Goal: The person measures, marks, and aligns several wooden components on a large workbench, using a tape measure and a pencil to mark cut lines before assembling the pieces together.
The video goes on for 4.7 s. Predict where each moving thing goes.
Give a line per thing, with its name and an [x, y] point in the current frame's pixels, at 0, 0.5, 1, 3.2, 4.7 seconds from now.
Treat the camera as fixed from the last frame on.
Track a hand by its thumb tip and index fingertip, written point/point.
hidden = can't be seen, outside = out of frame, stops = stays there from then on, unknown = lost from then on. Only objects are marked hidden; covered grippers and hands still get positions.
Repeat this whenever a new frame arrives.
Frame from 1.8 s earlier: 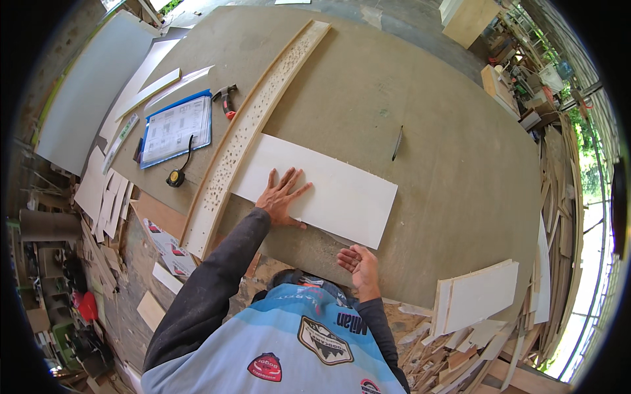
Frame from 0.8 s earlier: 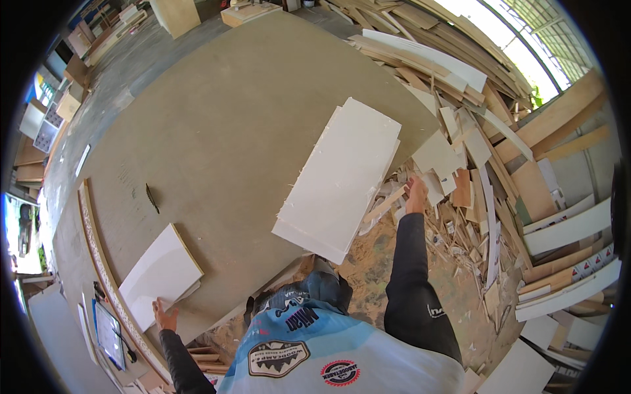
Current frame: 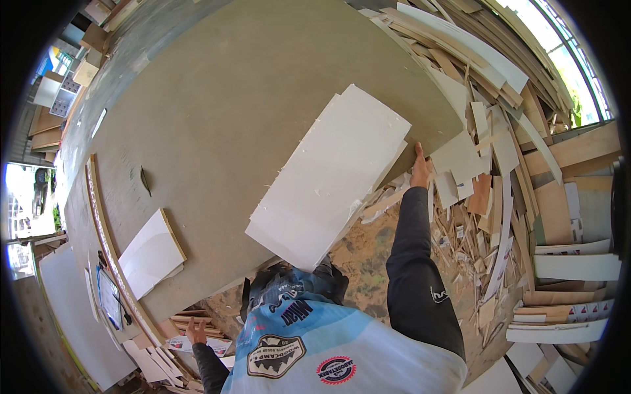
white laminated board: [151, 253] [151, 253] [162, 251] [150, 227] [146, 217]
left hand: [202, 321]/[190, 316] [169, 299]/[155, 286] [168, 281]/[153, 248] [151, 264]/[139, 229] [143, 253]/[134, 218]
right hand: [418, 143]/[425, 149] [290, 188]/[289, 180] [202, 252]/[192, 242] [183, 225]/[180, 223] [176, 213]/[174, 211]

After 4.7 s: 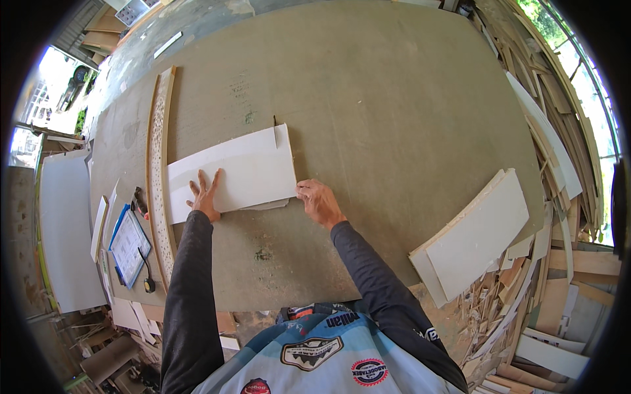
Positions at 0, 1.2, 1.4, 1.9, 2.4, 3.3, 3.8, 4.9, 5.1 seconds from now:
white laminated board: [234, 174] [231, 161] [232, 158] [231, 155] [230, 150] [228, 144] [229, 142] [227, 137] [226, 134]
left hand: [214, 217]/[220, 171] [212, 205]/[218, 158] [212, 204]/[218, 157] [212, 202]/[217, 154] [210, 196]/[216, 149] [209, 189]/[216, 143] [209, 187]/[216, 141] [208, 183]/[216, 137] unknown
right hand: [301, 194]/[298, 191] [299, 178]/[308, 179] [297, 178]/[309, 178] [296, 174]/[308, 173] [296, 168]/[308, 167] [295, 161]/[308, 159] [295, 159]/[308, 157] [293, 154]/[309, 153] [292, 153]/[309, 152]

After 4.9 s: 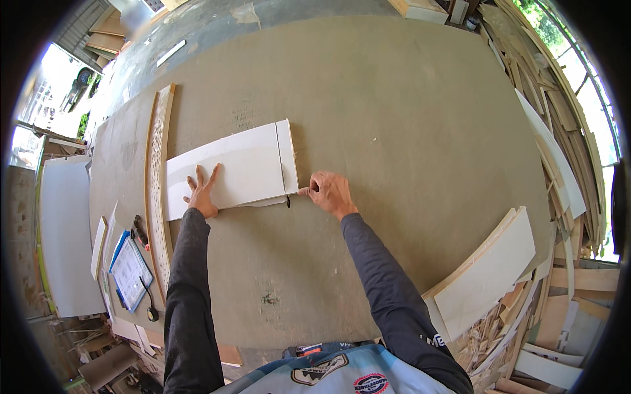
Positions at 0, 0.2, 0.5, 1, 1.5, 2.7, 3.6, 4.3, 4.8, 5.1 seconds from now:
white laminated board: [231, 168] [229, 167] [226, 163] [222, 139] [219, 132] [294, 228] [375, 277] [383, 272] [436, 259] [466, 262]
white laminated board with ragged edge: [488, 276] [488, 276] [488, 276] [488, 276] [488, 276] [488, 276] [488, 276] [479, 274] [490, 290] [523, 316]
narrow white offcut strip: hidden hidden [288, 148] [302, 105] stops
right hand: [302, 191]/[319, 190] [301, 190]/[319, 189] [303, 181]/[321, 182] [363, 139]/[370, 152] [334, 126]/[341, 134] [379, 268]/[375, 226] [457, 294]/[466, 295] [476, 301]/[469, 302] [482, 311]/[474, 309] [498, 345]/[497, 336]

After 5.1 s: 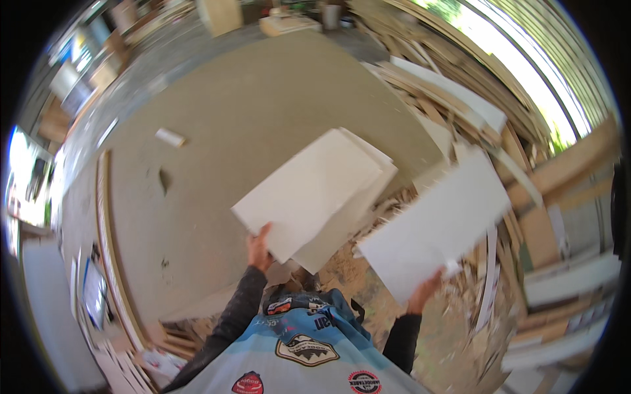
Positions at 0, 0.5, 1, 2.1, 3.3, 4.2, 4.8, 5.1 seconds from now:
white laminated board with ragged edge: [439, 223] [360, 174] [184, 258] [155, 272] [149, 250] [144, 236] [143, 231] [143, 228]
left hand: [268, 223]/[274, 226] [278, 254]/[283, 238] [162, 303]/[159, 296] [170, 306]/[161, 281] [149, 285]/[147, 251] [142, 274]/[142, 242] stops
right hand: [436, 270]/[434, 264] [375, 238]/[389, 226] [241, 217]/[235, 216] [195, 276]/[197, 279] [205, 249]/[202, 241] [197, 236]/[195, 232] [195, 233]/[193, 231] [194, 231]/[192, 230]

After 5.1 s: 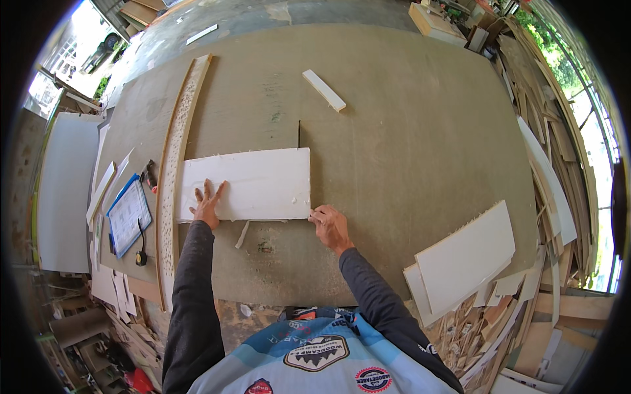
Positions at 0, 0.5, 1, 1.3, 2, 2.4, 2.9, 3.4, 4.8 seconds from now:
white laminated board with ragged edge: [246, 184] [247, 178] [248, 173] [248, 171] [248, 168] [249, 165] [250, 160] [250, 154] [251, 138]
right hand: [313, 217]/[311, 215] [313, 210]/[311, 208] [312, 204]/[311, 202] [312, 204]/[309, 202] [311, 202]/[309, 199] [312, 199]/[309, 197] [311, 192]/[308, 190] [311, 185]/[308, 183] [308, 166]/[308, 163]

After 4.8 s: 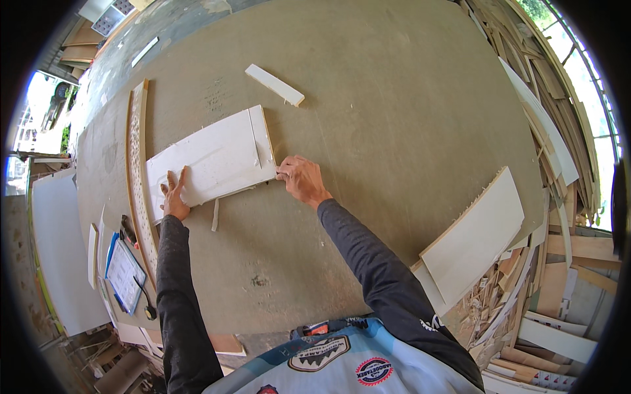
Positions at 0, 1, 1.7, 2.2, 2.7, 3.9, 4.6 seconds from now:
white laminated board with ragged edge: [211, 161] [203, 141] [199, 114] [192, 110] [117, 89] [420, 207] [436, 218]
narrow white offcut strip: [275, 85] [275, 85] [311, 72] [372, 145] [383, 257] hidden hidden
narrow white offcut strip: hidden [269, 96] [301, 80] [358, 148] [365, 256] hidden hidden
left hand: [182, 208]/[184, 168] [182, 182]/[183, 145] [184, 139]/[178, 116] [246, 90]/[232, 61] [136, 59]/[132, 55] [344, 294]/[337, 274] [386, 275]/[389, 276]
right hand: [281, 176]/[279, 172] [307, 104]/[311, 106] [317, 108]/[332, 90] [371, 187]/[383, 179] [409, 283]/[396, 284] [492, 241]/[488, 234] [504, 222]/[503, 220]

